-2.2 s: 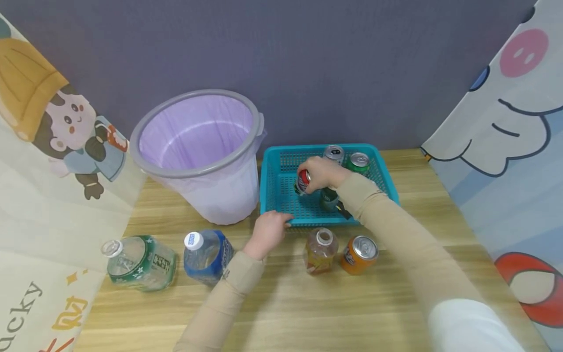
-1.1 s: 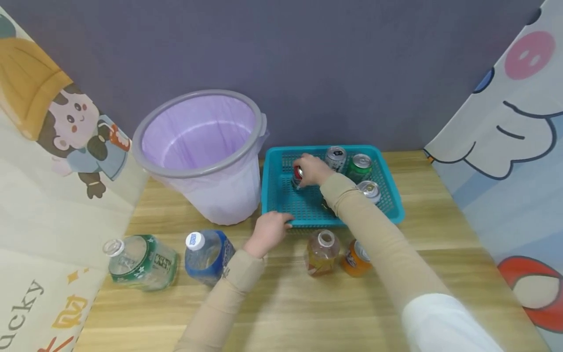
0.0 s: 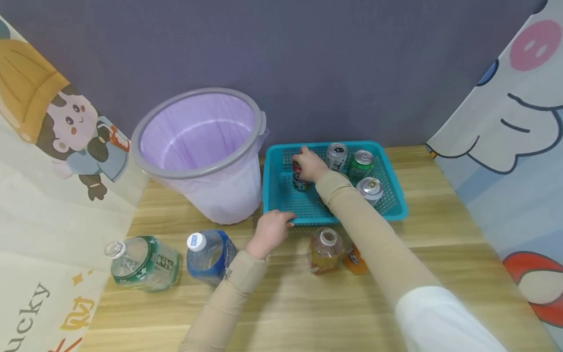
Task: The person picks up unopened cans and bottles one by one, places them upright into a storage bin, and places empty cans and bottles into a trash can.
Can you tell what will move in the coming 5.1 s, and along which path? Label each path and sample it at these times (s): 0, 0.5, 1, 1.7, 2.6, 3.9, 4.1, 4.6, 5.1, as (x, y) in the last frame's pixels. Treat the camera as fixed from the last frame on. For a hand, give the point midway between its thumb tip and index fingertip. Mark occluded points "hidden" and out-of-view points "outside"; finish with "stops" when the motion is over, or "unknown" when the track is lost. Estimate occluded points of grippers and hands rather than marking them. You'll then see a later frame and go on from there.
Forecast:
right hand: (297, 167) (297, 164) (297, 161) (310, 158) (329, 171) (358, 206) (360, 210) (363, 218) (366, 227)

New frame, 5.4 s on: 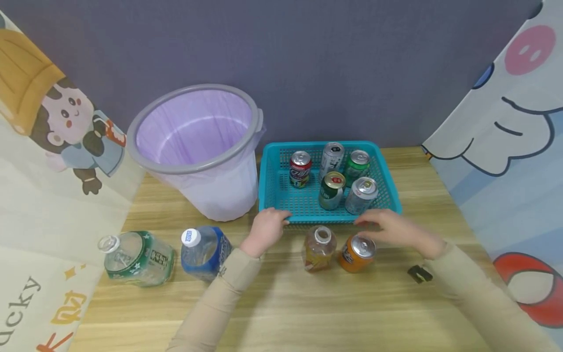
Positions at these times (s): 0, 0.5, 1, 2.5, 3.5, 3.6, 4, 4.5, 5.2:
orange Fanta can: (357, 253) (356, 253) (354, 255) (352, 255) (360, 244) (361, 241) (362, 227) (352, 217) (330, 207)
right hand: (360, 232) (357, 252) (355, 257) (354, 259) (364, 246) (364, 243) (363, 231) (354, 220) (333, 209)

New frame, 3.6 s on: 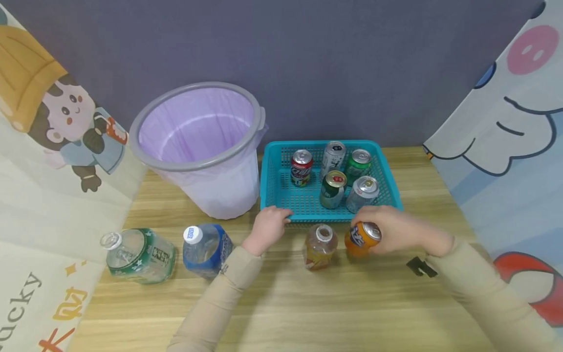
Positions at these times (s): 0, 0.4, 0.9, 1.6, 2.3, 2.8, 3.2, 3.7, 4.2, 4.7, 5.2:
orange Fanta can: (362, 240) (363, 225) (353, 215) (331, 206) (316, 200) (309, 196) (303, 194) stops
right hand: (365, 242) (364, 229) (356, 219) (334, 208) (317, 202) (308, 197) (303, 194) (302, 194) (298, 196) stops

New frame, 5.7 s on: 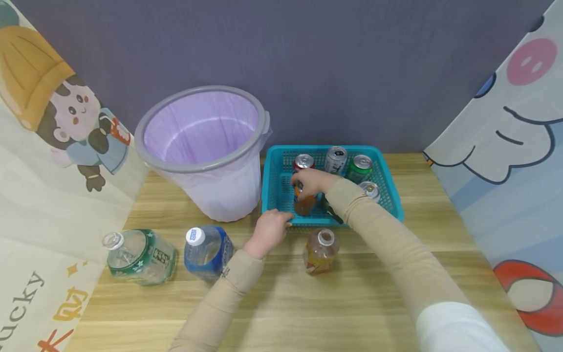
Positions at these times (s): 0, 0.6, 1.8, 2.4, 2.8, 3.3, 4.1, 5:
left hand: (296, 222) (296, 222) (265, 201) (183, 156) (178, 167) stops
right hand: (296, 193) (302, 190) (318, 221) (319, 223) (324, 219) (333, 218) (329, 245) (321, 252)

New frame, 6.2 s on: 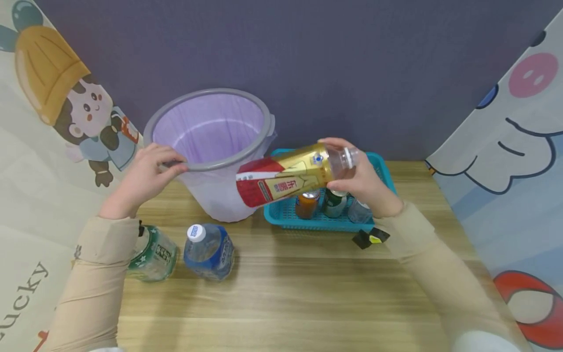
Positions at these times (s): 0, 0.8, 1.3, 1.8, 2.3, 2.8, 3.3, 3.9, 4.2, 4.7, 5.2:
tea bottle with red and gold label: (295, 174) (255, 129) (237, 129) (231, 133) (235, 136) (225, 147) hidden hidden hidden hidden hidden
left hand: (188, 166) (187, 167) (187, 166) (187, 166) (188, 166) (188, 166) (187, 166) (184, 166) (185, 165) (180, 159) (172, 175)
right hand: (323, 162) (277, 126) (252, 123) (236, 125) (234, 133) (235, 145) (236, 150) (232, 159) stops

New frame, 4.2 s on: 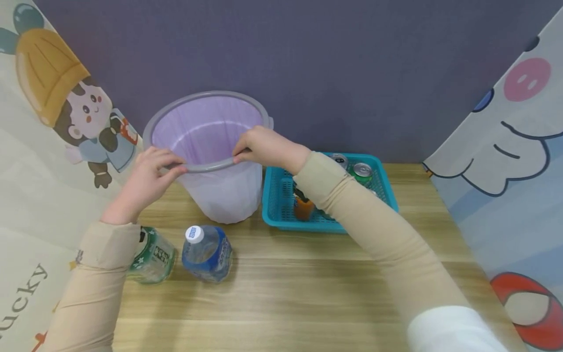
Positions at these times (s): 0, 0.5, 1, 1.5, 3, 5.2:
left hand: (186, 167) (181, 161) (173, 177) (203, 208) (206, 237) unknown

